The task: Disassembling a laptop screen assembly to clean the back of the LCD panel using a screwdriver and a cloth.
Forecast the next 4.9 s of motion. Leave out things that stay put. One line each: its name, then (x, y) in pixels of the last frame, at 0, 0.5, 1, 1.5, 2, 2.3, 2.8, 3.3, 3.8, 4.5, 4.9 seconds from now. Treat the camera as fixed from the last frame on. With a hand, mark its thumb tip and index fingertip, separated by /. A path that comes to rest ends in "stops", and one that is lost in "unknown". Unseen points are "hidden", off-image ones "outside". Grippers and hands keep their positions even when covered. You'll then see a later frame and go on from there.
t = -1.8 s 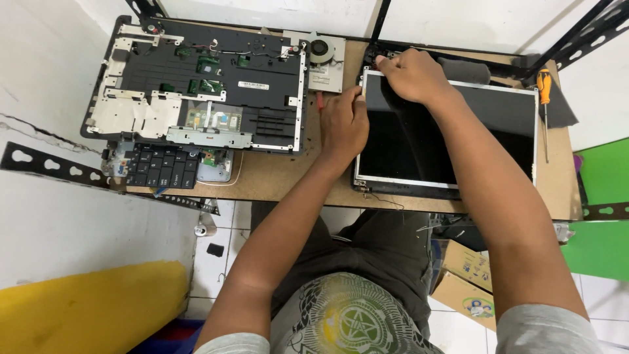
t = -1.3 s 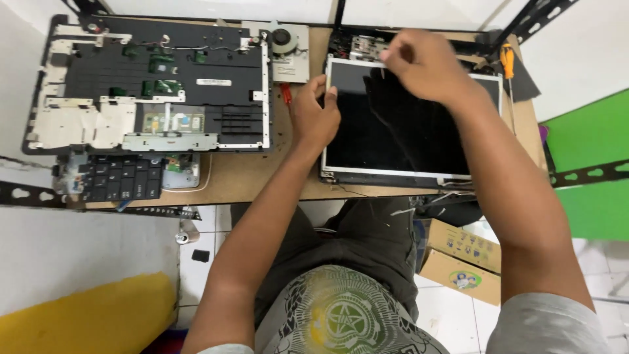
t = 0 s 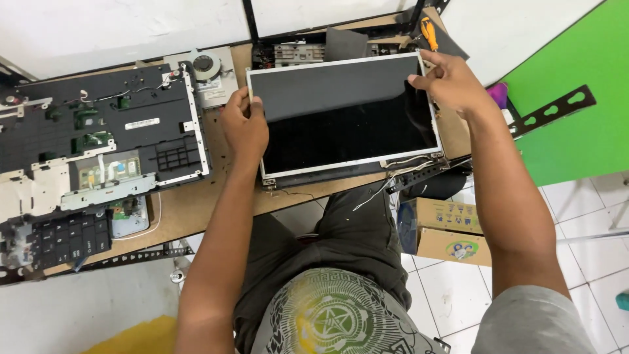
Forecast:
left hand: (256, 97)/(250, 88) (257, 97)/(246, 86) (260, 98)/(255, 83) (261, 97)/(248, 84) (268, 94)/(255, 85) (272, 89)/(254, 89) (263, 83)/(256, 81) (252, 83)/(253, 77) stops
right hand: (411, 79)/(422, 53) (414, 81)/(424, 45) (411, 78)/(424, 44) (415, 76)/(435, 57) (412, 73)/(436, 43) (415, 72)/(437, 43) (443, 79)/(435, 48) (438, 71)/(430, 60) (440, 70)/(427, 58) (441, 71)/(430, 39) (441, 73)/(431, 39)

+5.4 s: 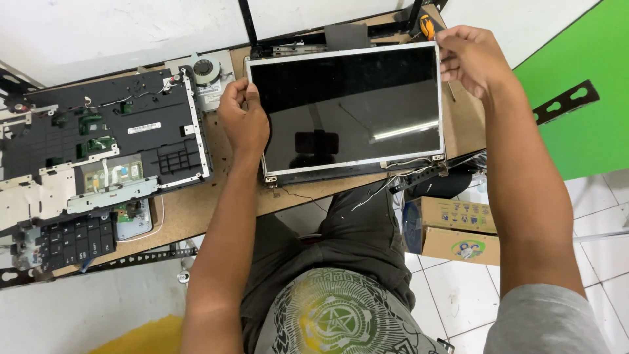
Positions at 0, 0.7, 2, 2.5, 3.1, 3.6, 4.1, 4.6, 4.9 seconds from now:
laptop LCD screen assembly: (347, 110) (344, 110) (349, 105) (351, 102) (353, 96) (359, 95) (353, 93) stops
left hand: (250, 85)/(250, 79) (249, 85)/(249, 78) (245, 86)/(243, 77) (247, 83)/(241, 75) (251, 87)/(242, 71) (251, 88)/(241, 69) (248, 90)/(227, 70) (245, 93)/(231, 77) (241, 93)/(230, 81)
right hand: (439, 41)/(436, 44) (427, 37)/(436, 45) (451, 43)/(450, 41) (451, 47)/(456, 38) (444, 43)/(441, 34) (455, 38)/(455, 32) (449, 45)/(450, 38) (451, 45)/(453, 38) (453, 42)/(457, 37)

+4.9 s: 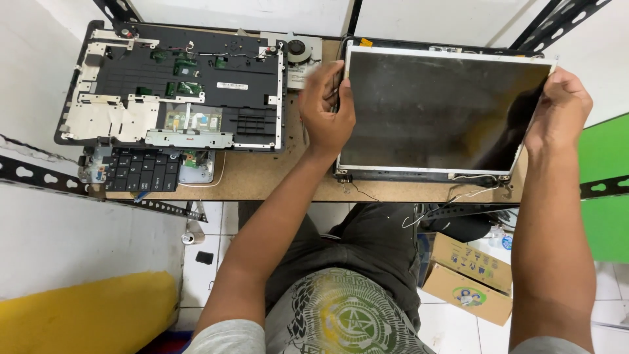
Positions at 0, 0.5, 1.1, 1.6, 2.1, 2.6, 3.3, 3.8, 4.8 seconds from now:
laptop LCD screen assembly: (437, 112) (431, 114) (422, 122) (424, 123) (428, 122) (419, 115) (419, 115) (423, 124) (427, 110)
orange-handled screwdriver: hidden hidden (516, 82) (512, 91) (591, 77) (395, 105) (373, 102) (349, 98) (342, 74)
left hand: (344, 79)/(343, 65) (342, 81)/(338, 66) (358, 88)/(355, 82) (351, 85)/(354, 81) (355, 94)/(359, 90) (320, 148)/(327, 143) (379, 108)/(375, 79) (354, 104)/(353, 78) (342, 76)/(351, 57)
right hand: (541, 93)/(550, 89) (527, 92)/(529, 83) (517, 98)/(514, 92) (508, 118)/(516, 114) (539, 109)/(541, 105) (364, 134)/(362, 131) (345, 138)/(337, 146) (341, 190)/(345, 153) (340, 147)/(348, 129)

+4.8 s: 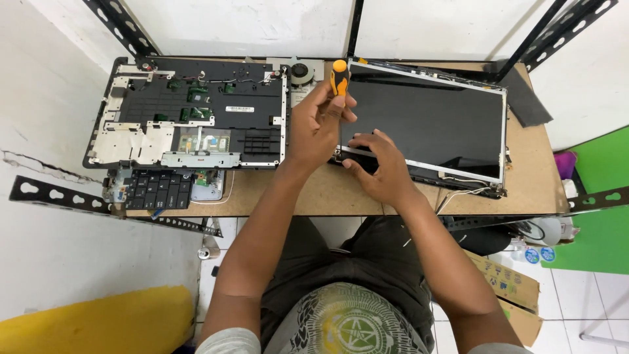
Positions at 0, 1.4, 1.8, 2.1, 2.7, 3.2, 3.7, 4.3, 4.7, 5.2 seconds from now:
orange-handled screwdriver: (339, 94) (339, 104) (332, 105) (335, 105) (336, 108) (349, 111) (354, 116) (347, 116) (355, 108) (347, 99)
left hand: (338, 96)/(346, 78) (339, 108)/(348, 84) (334, 109)/(343, 84) (336, 110)/(345, 85) (334, 110)/(352, 95) (351, 113)/(357, 128) (365, 121)/(359, 126) (360, 120)/(356, 115) (359, 106)/(365, 81) (358, 97)/(345, 89)
right hand: (342, 162)/(349, 144) (351, 151)/(349, 150) (351, 152)/(349, 150) (352, 152)/(349, 150) (352, 152)/(350, 152) (353, 152)/(350, 145) (348, 147)/(346, 137) (335, 139)/(340, 143) (338, 141)/(341, 146) (336, 141)/(335, 147)

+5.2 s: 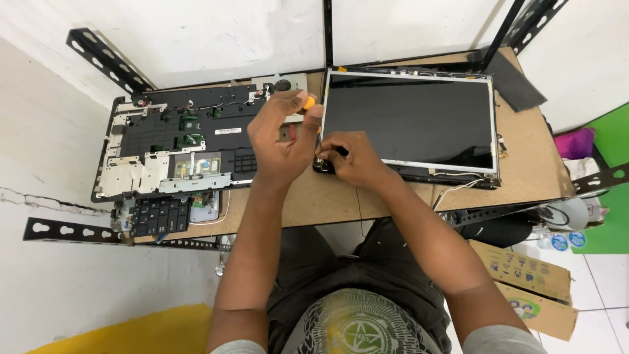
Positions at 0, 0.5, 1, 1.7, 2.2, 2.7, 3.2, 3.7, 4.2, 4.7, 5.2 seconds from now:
laptop LCD screen assembly: (407, 122) (409, 122) (413, 121) (421, 118) (428, 117) (425, 116) (422, 118) (417, 121) (412, 120) stops
orange-handled screwdriver: (311, 111) (309, 113) (313, 114) (321, 116) (316, 119) (315, 116) (325, 117) (324, 120) (322, 117) (313, 102) (319, 109)
left hand: (319, 108)/(307, 102) (326, 104)/(310, 95) (327, 106)/(314, 104) (327, 107)/(308, 104) (322, 118)/(313, 77) (329, 106)/(305, 86) (323, 105)/(315, 81) (322, 106)/(321, 100) (314, 103)/(313, 90) (320, 98)/(315, 88) (333, 103)/(326, 87)

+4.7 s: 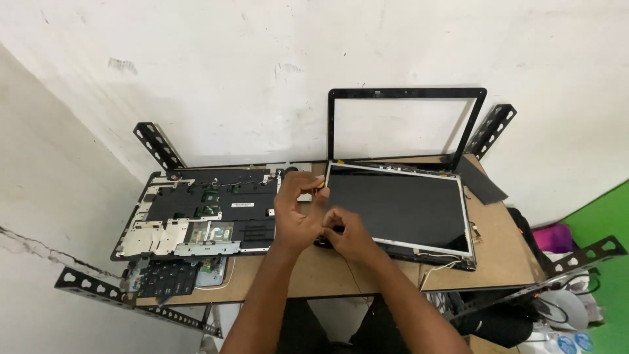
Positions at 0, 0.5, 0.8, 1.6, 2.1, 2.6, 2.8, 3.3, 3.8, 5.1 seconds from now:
orange-handled screwdriver: (320, 190) (324, 195) (332, 190) (328, 187) (328, 190) (330, 189) (332, 190) (334, 186) (334, 189) (368, 175)
left hand: (326, 187)/(323, 180) (335, 192)/(331, 181) (326, 192)/(334, 178) (330, 179)/(328, 160) (328, 193)/(338, 184) (334, 189)/(336, 183) (333, 192)/(334, 184) (336, 192)/(337, 190) (337, 194)/(338, 189) (340, 222)/(343, 204)
right hand: (318, 229)/(323, 227) (322, 224)/(321, 231) (325, 226)/(324, 232) (320, 227)/(324, 224) (324, 223)/(322, 228) (328, 218)/(323, 219) (327, 220)/(320, 220) (327, 221)/(324, 220) (327, 219)/(323, 221) (344, 209)/(344, 202)

